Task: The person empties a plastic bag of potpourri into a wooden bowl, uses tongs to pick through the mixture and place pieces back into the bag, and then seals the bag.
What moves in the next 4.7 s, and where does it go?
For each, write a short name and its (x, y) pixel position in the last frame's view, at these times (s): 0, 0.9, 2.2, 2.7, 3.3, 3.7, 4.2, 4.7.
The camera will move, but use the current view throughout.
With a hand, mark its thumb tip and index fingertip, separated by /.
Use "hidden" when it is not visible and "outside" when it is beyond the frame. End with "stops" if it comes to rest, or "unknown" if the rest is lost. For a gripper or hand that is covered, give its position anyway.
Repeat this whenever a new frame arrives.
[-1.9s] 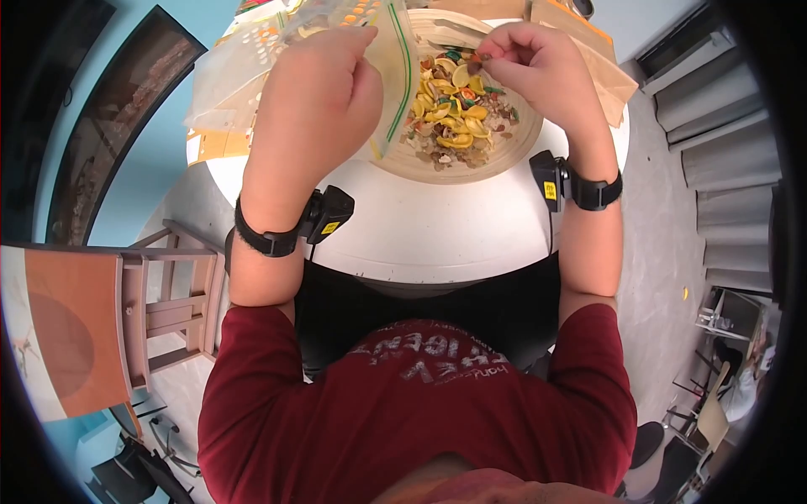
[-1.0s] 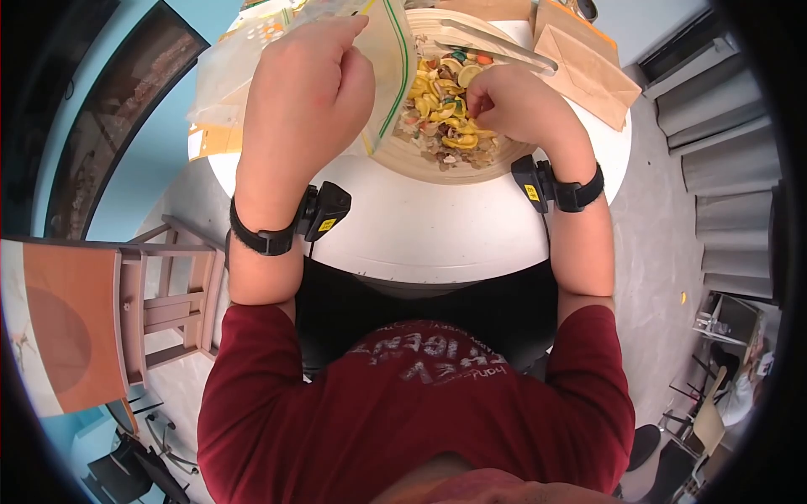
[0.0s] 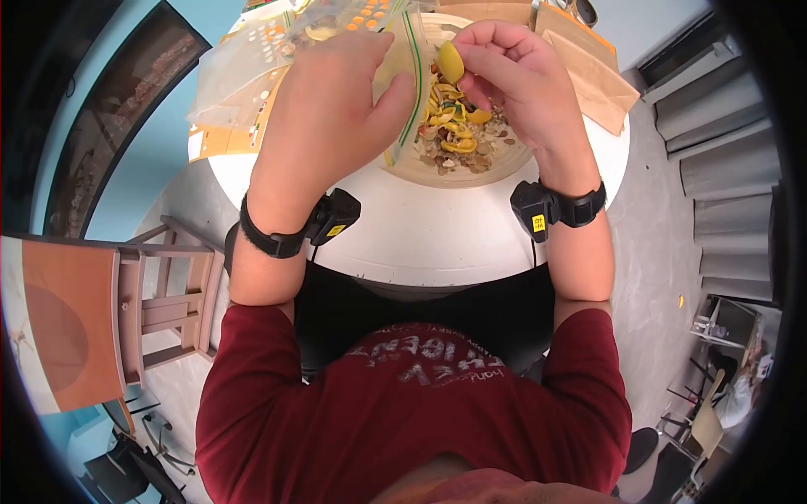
clear zip bag with green seal: (398, 69) (398, 72) (390, 69) (389, 67) (386, 69) (390, 80) stops
yellow dried petal: (450, 62) (433, 61) hidden hidden hidden hidden hidden hidden
small yellow potpourri piece: hidden hidden (473, 103) (387, 80) hidden hidden hidden hidden
left hand: (405, 74)/(392, 45) (425, 83)/(381, 58) (354, 57)/(370, 33) (350, 51)/(370, 23) (352, 51)/(367, 21) (364, 65)/(378, 39) (354, 64)/(369, 33) (358, 65)/(374, 33)
right hand: (458, 47)/(451, 52) (444, 68)/(420, 50) (486, 105)/(487, 95) (465, 59)/(468, 42) (477, 115)/(472, 110) (486, 89)/(483, 86) (464, 75)/(464, 66) (476, 136)/(468, 119)

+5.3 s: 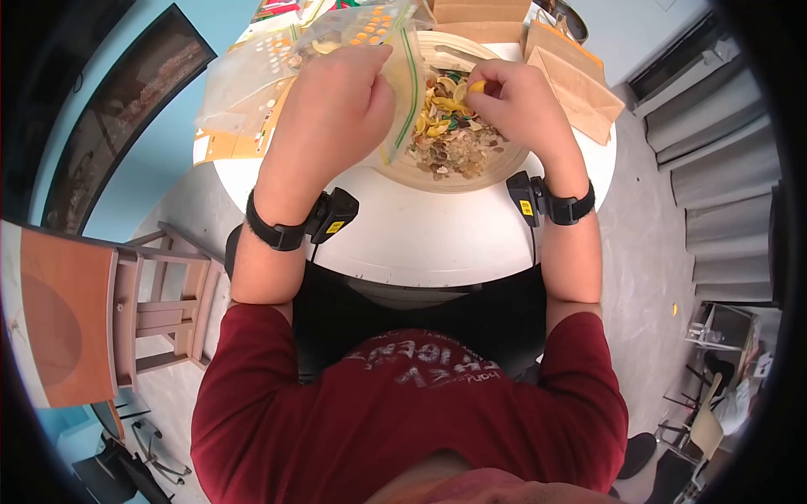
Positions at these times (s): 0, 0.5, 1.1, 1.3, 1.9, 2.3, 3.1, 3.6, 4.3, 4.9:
clear zip bag with green seal: (400, 88) (413, 130) stops
curled yellow dried pod: (477, 87) (449, 83) (466, 48) (446, 57) (438, 62) (437, 67) (440, 65) (437, 73) stops
curled yellow dried pod: hidden (414, 92) (416, 52) (423, 52) (416, 68) (418, 71) (415, 66) (420, 70) (422, 77) (421, 86)
left hand: (381, 76)/(392, 45) (410, 98)/(408, 65) (407, 67)/(393, 62) (414, 73)/(404, 64) (415, 84)/(402, 65) (416, 88)/(405, 66) (413, 83)/(411, 60) (414, 89)/(423, 64) (436, 92)/(428, 67) (432, 97)/(419, 82)
right hand: (469, 97)/(475, 94) (441, 91)/(446, 80) (466, 58)/(458, 45) (455, 65)/(445, 48) (461, 66)/(446, 58) (457, 71)/(443, 62) (465, 70)/(459, 68) (454, 68)/(450, 70) (446, 78)/(447, 73) (440, 80)/(444, 74)

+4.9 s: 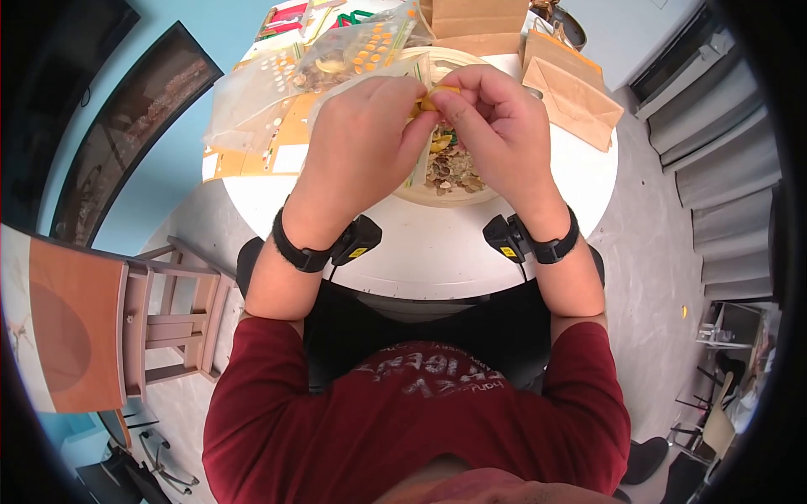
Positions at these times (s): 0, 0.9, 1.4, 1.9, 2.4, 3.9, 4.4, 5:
curled yellow dried pod: (440, 94) (435, 85) (451, 82) (452, 79) (454, 78) (454, 88) (454, 90) (459, 94)
curled yellow dried pod: (420, 106) (409, 89) (419, 89) (414, 78) (412, 80) (426, 90) (429, 92) (432, 95)
left hand: (431, 116)/(417, 102) (426, 102)/(414, 76) (423, 101)/(417, 78) (424, 89)/(413, 81) (424, 91)/(410, 80) (430, 104)/(420, 95) (436, 108)/(415, 105) (434, 110)/(424, 96)
right hand: (438, 99)/(442, 93) (456, 96)/(454, 92) (460, 92)/(457, 77) (465, 90)/(460, 74) (470, 89)/(466, 73) (456, 96)/(458, 88) (455, 100)/(457, 89) (467, 103)/(465, 93)

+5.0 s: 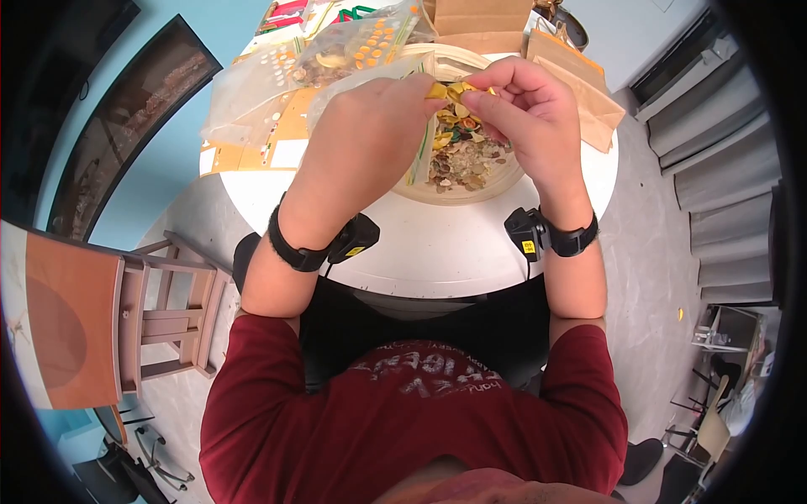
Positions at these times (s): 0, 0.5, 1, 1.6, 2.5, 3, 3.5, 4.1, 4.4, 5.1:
clear zip bag with green seal: (417, 151) (417, 151) (417, 151) (417, 151) (341, 87) (412, 123) (412, 123) (412, 123) (412, 123) (397, 70)
curled yellow dried pod: (463, 91) (461, 87) (531, 43) (494, 70) hidden hidden hidden hidden hidden hidden
curled yellow dried pod: (435, 91) (433, 88) (395, 63) hidden hidden (274, 148) (325, 114) (417, 69) (435, 107) hidden
pale dried citrus slice: hidden hidden hidden hidden hidden hidden hidden (485, 74) (477, 81) (499, 47)
left hand: (437, 106)/(427, 91) (440, 101)/(416, 99) (410, 75)/(387, 70) (452, 138)/(425, 116) (311, 62)/(302, 73) (286, 69)/(296, 59) (282, 147)/(278, 140) (415, 86)/(409, 59) (424, 97)/(429, 80) (407, 135)/(406, 118)
right hand: (471, 100)/(468, 90) (466, 95)/(465, 86) (515, 57)/(515, 44) (494, 79)/(488, 74) (497, 115)/(490, 101) (485, 124)/(472, 120) (483, 104)/(478, 97) (486, 81)/(484, 70) (483, 83)/(482, 72) (511, 53)/(513, 45)

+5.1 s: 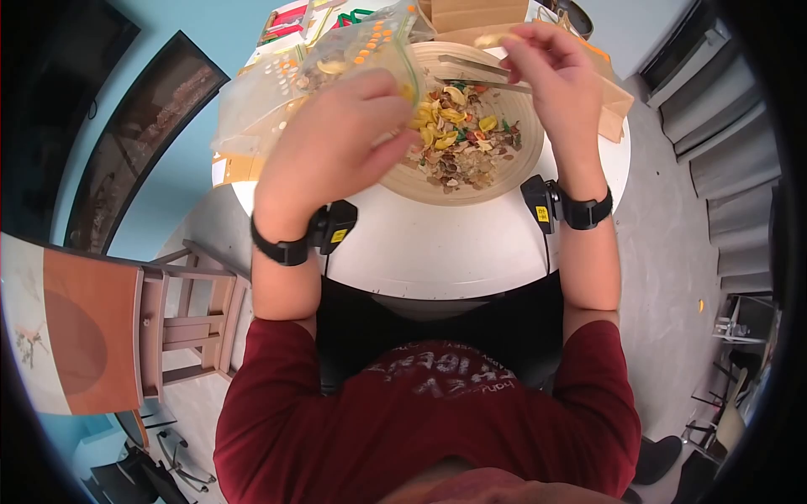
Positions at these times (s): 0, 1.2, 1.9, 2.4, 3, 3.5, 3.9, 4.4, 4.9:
clear zip bag with green seal: (385, 76) (348, 79) (359, 81) (344, 102) (344, 102) (344, 102) (344, 102) (344, 102) (359, 84)
yellow potpourri piece: hidden hidden hidden hidden hidden hidden (467, 93) (425, 55) hidden
left hand: (404, 139)/(401, 122) (341, 131)/(335, 112) (346, 134)/(348, 121) (380, 137)/(361, 114) (376, 123)/(368, 100) (500, 335)/(536, 318) (495, 386)/(529, 297) (351, 88)/(323, 80) (326, 93)/(339, 80)
right hand: (505, 46)/(507, 38) (495, 115)/(494, 108) (468, 103)/(459, 94) (472, 122)/(463, 117) (477, 125)/(463, 114) (480, 123)/(477, 119) (484, 94)/(479, 83) (476, 61)/(466, 35) (462, 128)/(453, 122)

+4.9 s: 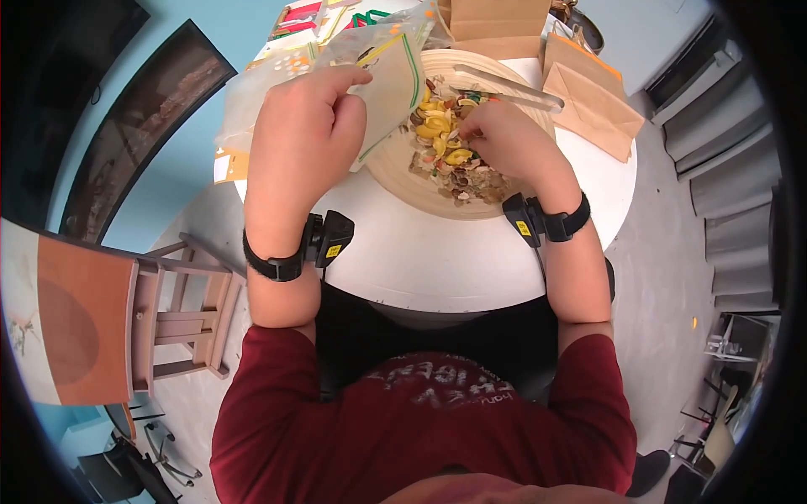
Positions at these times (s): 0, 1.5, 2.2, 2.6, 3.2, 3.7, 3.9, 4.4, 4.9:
clear zip bag with green seal: (382, 91) (409, 99) (388, 95) (402, 98) (393, 95) (390, 92) (395, 91) (406, 99) (394, 95)
yellow dried petal: (459, 156) (459, 156) (456, 141) (458, 74) hidden hidden hidden hidden hidden
green potpourri piece: hidden hidden hidden (475, 153) (475, 153) (475, 153) (471, 155) (406, 113) hidden
left hand: (347, 98)/(360, 84) (379, 107)/(376, 112) (357, 102)/(357, 105) (377, 111)/(375, 110) (368, 108)/(368, 113) (361, 106)/(360, 109) (368, 107)/(366, 107) (385, 113)/(381, 112) (369, 106)/(367, 105)
right hand: (477, 141)/(467, 134) (458, 100)/(457, 85) (469, 141)/(466, 128) (465, 88)/(466, 69) (480, 113)/(477, 99) (486, 155)/(478, 139) (484, 146)/(480, 135) (457, 97)/(448, 81) (474, 151)/(470, 140)

